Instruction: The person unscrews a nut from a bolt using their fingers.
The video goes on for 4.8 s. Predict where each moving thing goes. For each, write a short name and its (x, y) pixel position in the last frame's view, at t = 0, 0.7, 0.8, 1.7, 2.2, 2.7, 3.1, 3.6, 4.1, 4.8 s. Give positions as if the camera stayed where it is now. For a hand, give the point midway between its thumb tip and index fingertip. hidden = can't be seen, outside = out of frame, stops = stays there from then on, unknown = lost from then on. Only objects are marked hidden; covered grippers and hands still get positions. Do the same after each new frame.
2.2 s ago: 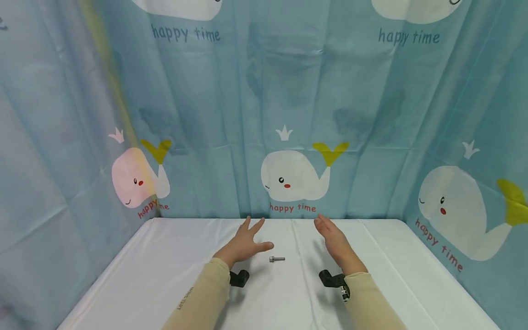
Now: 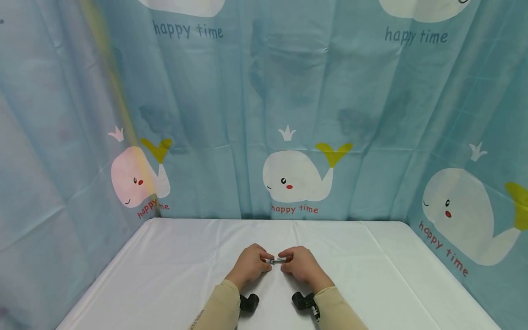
silver metal bolt: (278, 261) (277, 266) (277, 264) (276, 249) stops
small metal nut: (274, 261) (274, 266) (275, 264) (273, 249) stops
left hand: (267, 267) (268, 268) (268, 266) (268, 252) stops
right hand: (275, 265) (275, 269) (276, 268) (273, 250) (271, 249) (271, 251) (273, 248) stops

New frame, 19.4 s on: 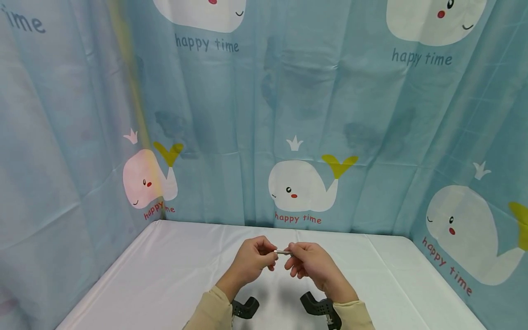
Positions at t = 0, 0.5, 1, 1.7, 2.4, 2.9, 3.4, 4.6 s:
silver metal bolt: (280, 252) (281, 252) (280, 251) (281, 251) (280, 249) (281, 251) (280, 251) (263, 245)
small metal nut: (291, 252) (292, 252) (293, 251) (292, 251) (291, 248) (291, 251) (291, 251) (326, 240)
left hand: (272, 255) (272, 255) (272, 256) (273, 255) (271, 254) (272, 255) (272, 256) (253, 251)
right hand: (281, 251) (282, 251) (282, 249) (281, 251) (282, 248) (282, 249) (283, 251) (322, 238)

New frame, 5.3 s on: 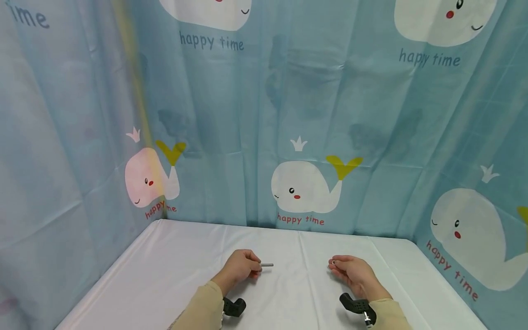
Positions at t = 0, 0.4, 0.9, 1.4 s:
small metal nut: (333, 262) (321, 268) (315, 269) (313, 270)
right hand: (332, 262) (318, 268) (311, 270) (310, 270)

